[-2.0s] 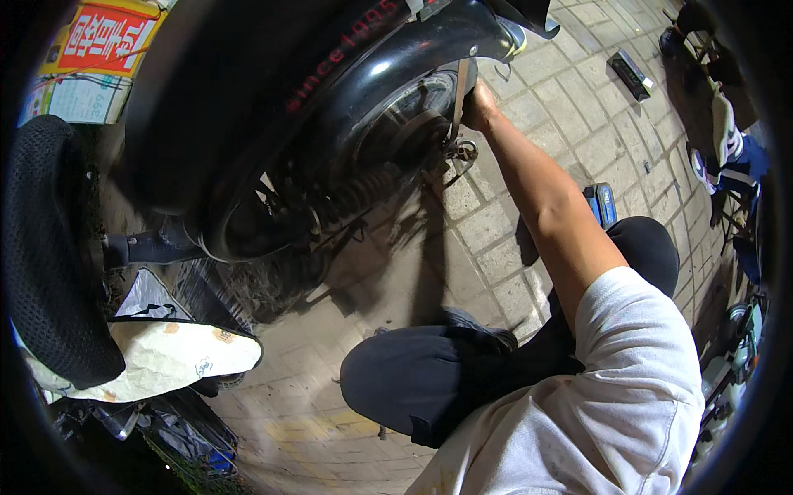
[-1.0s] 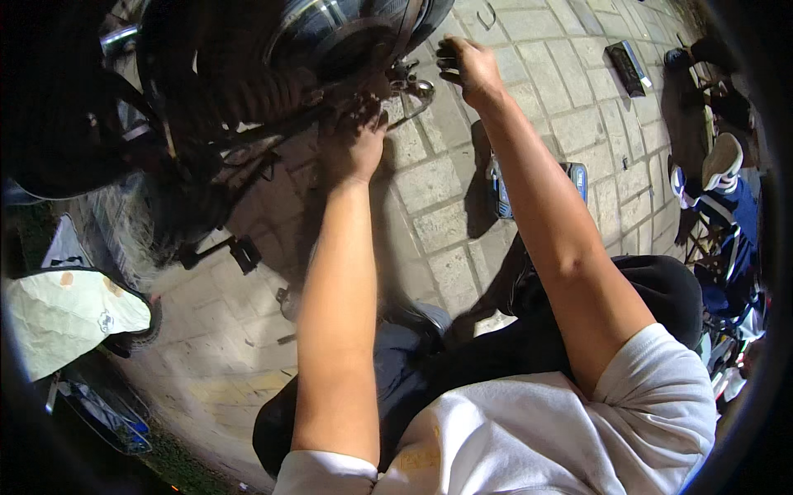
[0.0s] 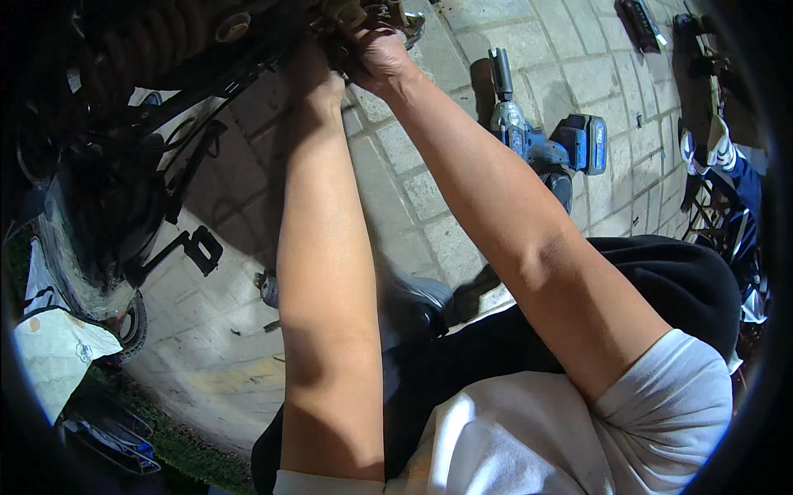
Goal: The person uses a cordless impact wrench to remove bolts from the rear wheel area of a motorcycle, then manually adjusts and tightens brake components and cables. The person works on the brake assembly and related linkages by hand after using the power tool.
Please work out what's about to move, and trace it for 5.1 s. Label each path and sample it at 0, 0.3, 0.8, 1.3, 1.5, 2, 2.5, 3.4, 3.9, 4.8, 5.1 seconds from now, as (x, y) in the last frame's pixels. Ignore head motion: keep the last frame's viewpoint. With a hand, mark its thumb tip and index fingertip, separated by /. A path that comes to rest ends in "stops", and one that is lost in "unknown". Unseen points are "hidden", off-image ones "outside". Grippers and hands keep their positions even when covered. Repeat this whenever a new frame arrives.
black ribbed axle cover: (269, 288) (269, 288) (269, 288) (269, 288) (269, 288) (269, 288) (269, 288) (269, 288) (269, 288) (329, 221) (377, 179)
left hand: (314, 22)/(313, 11) (305, 16)/(308, 7) (300, 24)/(309, 10) (304, 19)/(309, 16) (298, 19)/(309, 16) (297, 20)/(305, 18) (302, 76)/(307, 69) (294, 252)/(308, 244) (287, 307)/(267, 313) (316, 222)/(313, 210) (363, 177)/(371, 164)
right hand: (333, 18)/(330, 7) (339, 16)/(338, 7) (361, 22)/(349, 7) (361, 26)/(345, 8) (366, 29)/(354, 13) (373, 44)/(365, 35) (329, 21)/(327, 14) outside outside (353, 181)/(361, 171) (451, 154)/(460, 139)

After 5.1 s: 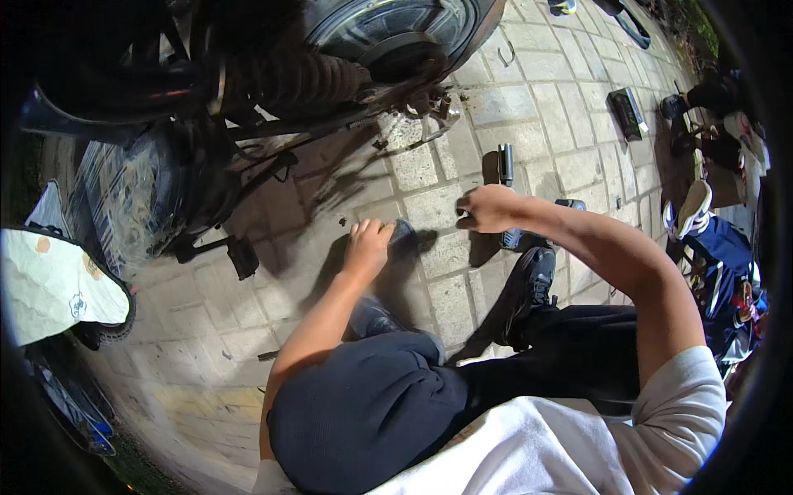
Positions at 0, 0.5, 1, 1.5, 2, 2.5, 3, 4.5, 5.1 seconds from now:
black ribbed axle cover: (396, 238) (388, 244) (388, 244) (388, 244) (388, 244) (391, 241) (394, 239) (437, 121) (433, 119)
long socket extension bar: (269, 355) (269, 355) (269, 355) (269, 355) (284, 356) (463, 244) (431, 254) (483, 157) (469, 151)
left hand: (384, 235)/(393, 225) (366, 222)/(360, 212) (349, 251)/(346, 245) (295, 328)/(288, 328) (287, 343)/(292, 348) (386, 245)/(367, 228) (383, 242)/(375, 220) (408, 111)/(394, 107) (393, 123)/(398, 110)
right hand: (460, 224)/(467, 214) (467, 44)/(476, 36) (465, 46)/(467, 63) (477, 41)/(466, 43) (518, 275)/(526, 255) (448, 257)/(456, 270) (435, 273)/(443, 277) (479, 171)/(479, 185) (470, 170)/(475, 185)

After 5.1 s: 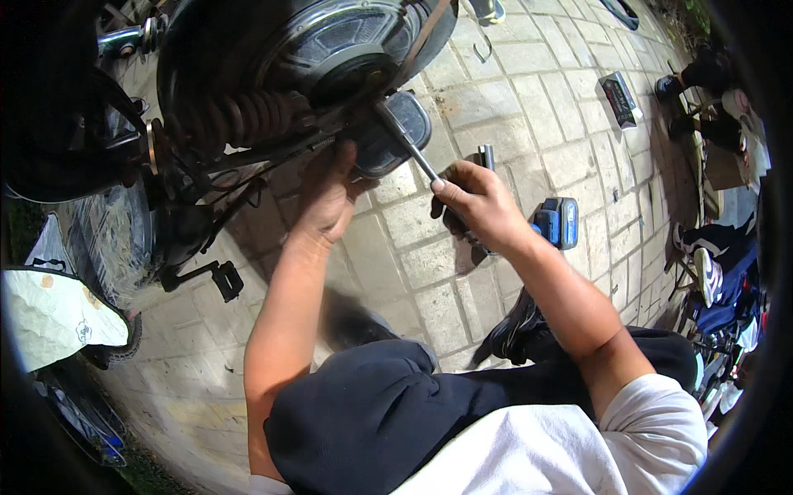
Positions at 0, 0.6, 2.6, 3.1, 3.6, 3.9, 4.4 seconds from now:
blue cordless impact wrench: (546, 226) (546, 226) (546, 226) (546, 226) (520, 277) (519, 289) (539, 265)
long socket extension bar: (424, 166) (425, 160) (425, 174) (416, 175) (455, 195) stops
deep impact socket: (486, 158) (486, 158) (486, 158) (486, 158) (436, 234) (407, 275) hidden
left hand: (347, 143)/(358, 126) (354, 152)/(357, 130) (436, 173)/(453, 169) (431, 179)/(450, 172) (467, 290)/(484, 236) (428, 286)/(413, 268) (458, 216)/(466, 209)
right hand: (434, 182)/(443, 196) (436, 189)/(443, 192) (474, 209)/(458, 208) (496, 215)/(496, 196) (524, 295)/(518, 261) (512, 317)/(506, 295) (521, 285)/(523, 277)

